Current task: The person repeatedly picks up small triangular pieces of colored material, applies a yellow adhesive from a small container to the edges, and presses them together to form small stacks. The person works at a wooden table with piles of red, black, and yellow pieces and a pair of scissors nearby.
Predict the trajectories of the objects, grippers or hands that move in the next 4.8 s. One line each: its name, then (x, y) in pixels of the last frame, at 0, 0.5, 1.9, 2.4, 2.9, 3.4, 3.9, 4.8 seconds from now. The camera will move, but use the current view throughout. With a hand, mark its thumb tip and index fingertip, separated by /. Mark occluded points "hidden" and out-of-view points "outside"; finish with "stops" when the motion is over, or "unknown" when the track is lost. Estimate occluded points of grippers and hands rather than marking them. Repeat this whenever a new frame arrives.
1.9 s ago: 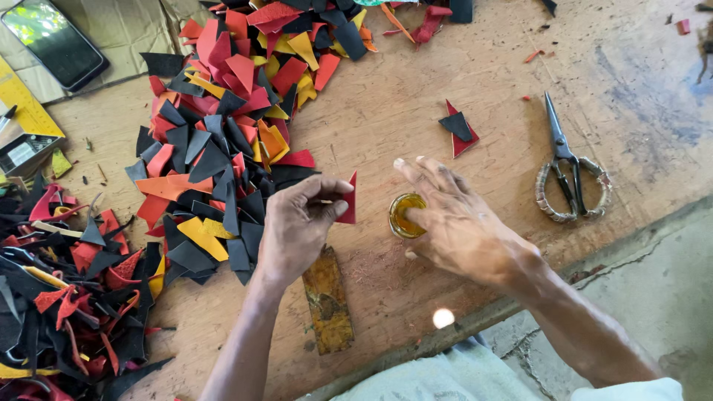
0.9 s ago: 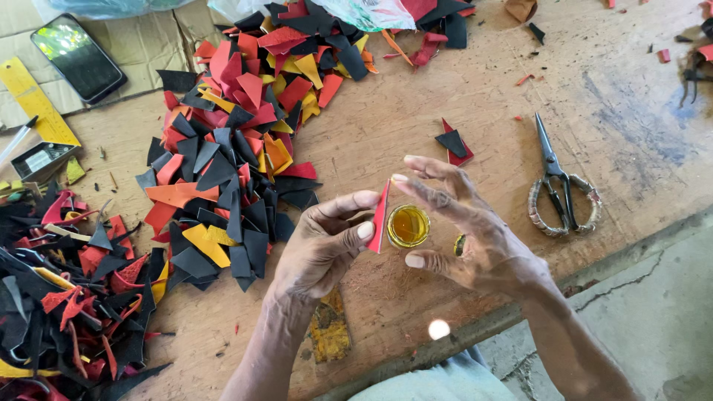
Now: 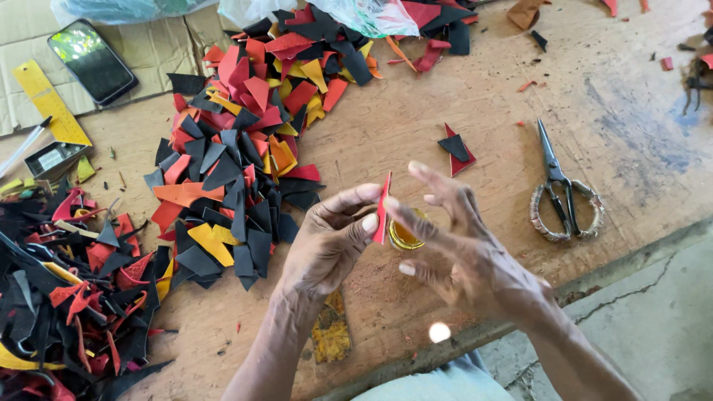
red triangular leather piece: (382, 212) (380, 206) (361, 207) (382, 211) (381, 202) (374, 194) (372, 188) (438, 151)
left hand: (369, 220)/(376, 191) (366, 217)/(370, 187) (358, 220)/(343, 188) (372, 223)/(374, 188) (369, 216)/(372, 180) (365, 207)/(365, 171) (363, 207)/(364, 169) (435, 157)/(440, 147)
right hand: (400, 268)/(394, 211) (405, 284)/(382, 261) (442, 270)/(428, 239) (405, 272)/(399, 183) (404, 270)/(388, 203) (417, 233)/(382, 226) (409, 262)/(381, 249) (491, 183)/(508, 140)

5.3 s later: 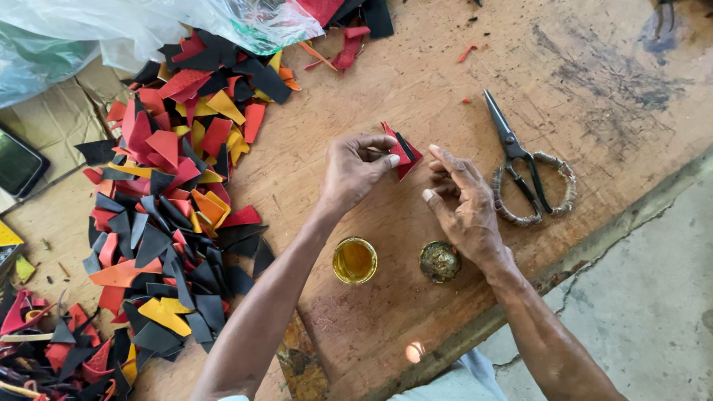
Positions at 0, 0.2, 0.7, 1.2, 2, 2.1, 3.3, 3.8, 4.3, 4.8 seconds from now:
black triangular leather piece: (243, 247) (243, 247) (243, 247) (269, 250) (268, 241) (268, 242) (328, 262) (327, 263) (324, 251) (313, 253)
left hand: (397, 157)/(393, 142) (399, 159)/(395, 143) (362, 156)/(371, 145) (231, 247)/(229, 241) (255, 275)/(243, 269) (256, 276)/(242, 269) (276, 309)/(280, 277) (273, 310)/(279, 278) (271, 307)/(276, 277) (273, 305)/(272, 260)
right hand: (425, 195)/(433, 148) (424, 196)/(432, 149) (425, 191)/(432, 147) (384, 287)/(365, 231) (365, 298)/(360, 267) (367, 291)/(354, 260) (329, 354)/(280, 279) (326, 345)/(273, 333) (320, 345)/(261, 359) (358, 299)/(315, 262)

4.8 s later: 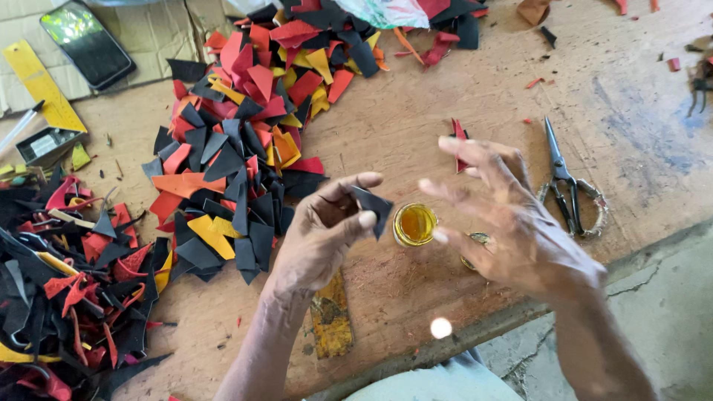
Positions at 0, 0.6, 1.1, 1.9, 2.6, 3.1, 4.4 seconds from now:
black triangular leather piece: (374, 208) (370, 200) (374, 202) (391, 216) (385, 207) (391, 207) (483, 135)
left hand: (372, 220)/(376, 183) (372, 209)/(361, 183) (371, 209)/(359, 187) (378, 216)/(385, 197) (373, 210)/(374, 181) (379, 215)/(381, 182) (463, 147)/(479, 139)
right hand: (442, 240)/(421, 191) (432, 263)/(416, 222) (432, 257)/(418, 226) (423, 277)/(415, 194) (416, 281)/(396, 245) (413, 249)/(402, 225) (506, 176)/(526, 138)

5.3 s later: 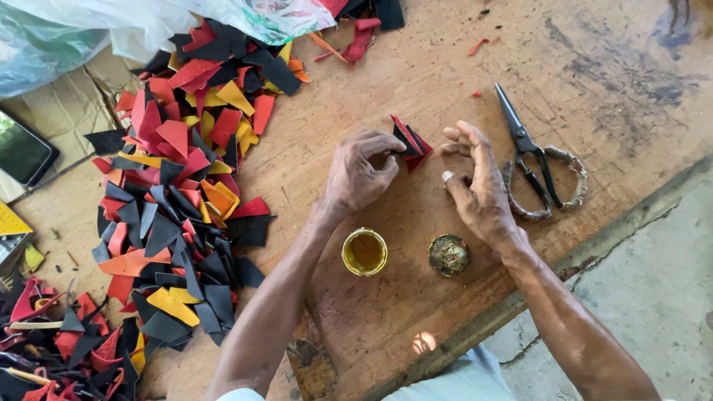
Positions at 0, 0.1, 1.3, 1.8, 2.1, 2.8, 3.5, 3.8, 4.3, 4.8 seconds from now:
black triangular leather piece: (405, 141) (405, 141) (369, 167) stops
red triangular leather piece: (252, 208) (252, 208) (259, 205) (268, 197) (288, 211) (322, 234) (321, 227) (318, 220) (324, 230) (332, 237)
left hand: (391, 159)/(402, 148) (391, 160)/(402, 149) (234, 224)/(227, 203) (235, 217)/(232, 208) (263, 237)/(258, 215) (281, 275)/(284, 235) (281, 269)/(282, 229) (280, 273)/(276, 225) (285, 285)/(285, 232) (289, 294)/(288, 239)
right hand: (450, 178)/(460, 125) (448, 177)/(457, 123) (355, 322)/(339, 253) (356, 299)/(359, 249) (363, 306)/(359, 252) (335, 322)/(296, 250) (326, 311)/(275, 292) (335, 291)/(287, 287) (345, 240)/(296, 245) (344, 237)/(294, 235)

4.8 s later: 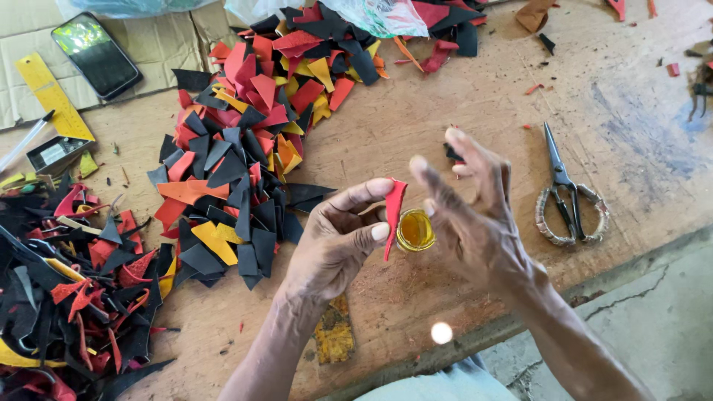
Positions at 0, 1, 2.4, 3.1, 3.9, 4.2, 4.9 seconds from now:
red triangular leather piece: (393, 209) (379, 193) (385, 202) (394, 212) (388, 193) (396, 204) (398, 189)
left hand: (380, 229)/(386, 184) (371, 212)/(369, 173) (370, 220)/(374, 191) (380, 228)/(386, 199) (374, 212)/(376, 178) (381, 222)/(384, 188) (392, 200)/(390, 181)
right hand: (430, 197)/(418, 168) (407, 265)/(381, 257) (456, 240)/(476, 181) (411, 272)/(403, 188) (407, 272)/(394, 241) (425, 211)/(420, 180) (490, 174)/(518, 119)

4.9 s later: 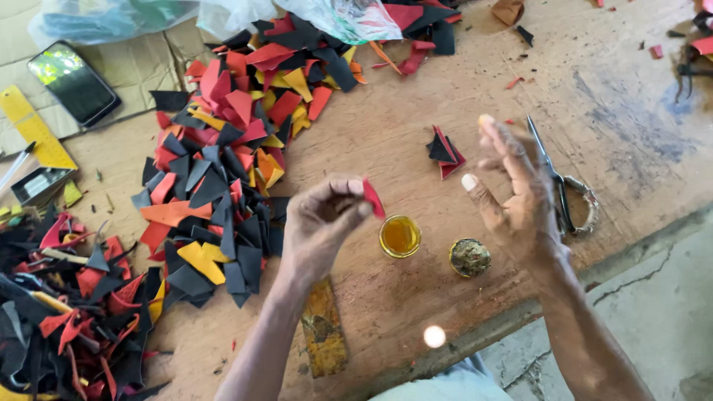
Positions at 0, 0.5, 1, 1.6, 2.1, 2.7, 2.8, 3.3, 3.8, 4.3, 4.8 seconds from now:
red triangular leather piece: (373, 198) (432, 145) (447, 147) (440, 145) (440, 148) (437, 148) (439, 149) (445, 144) (444, 146) (433, 147) (433, 147)
left hand: (368, 210)/(365, 191) (428, 159)/(432, 146) (437, 157)/(447, 143) (427, 157)/(444, 145) (432, 157)/(438, 142) (428, 152)/(431, 135) (427, 148)/(431, 135) (434, 141)/(433, 130) (432, 145)/(433, 133) (416, 141)/(408, 142) (301, 195)/(296, 180)
right hand: (465, 176)/(486, 120) (477, 192)/(502, 145) (465, 195)/(476, 157) (463, 196)/(475, 160) (457, 185)/(474, 127) (458, 181)/(473, 126) (459, 181)/(474, 124) (462, 179)/(473, 123) (462, 180)/(472, 124) (466, 187)/(474, 132) (415, 268)/(417, 178)

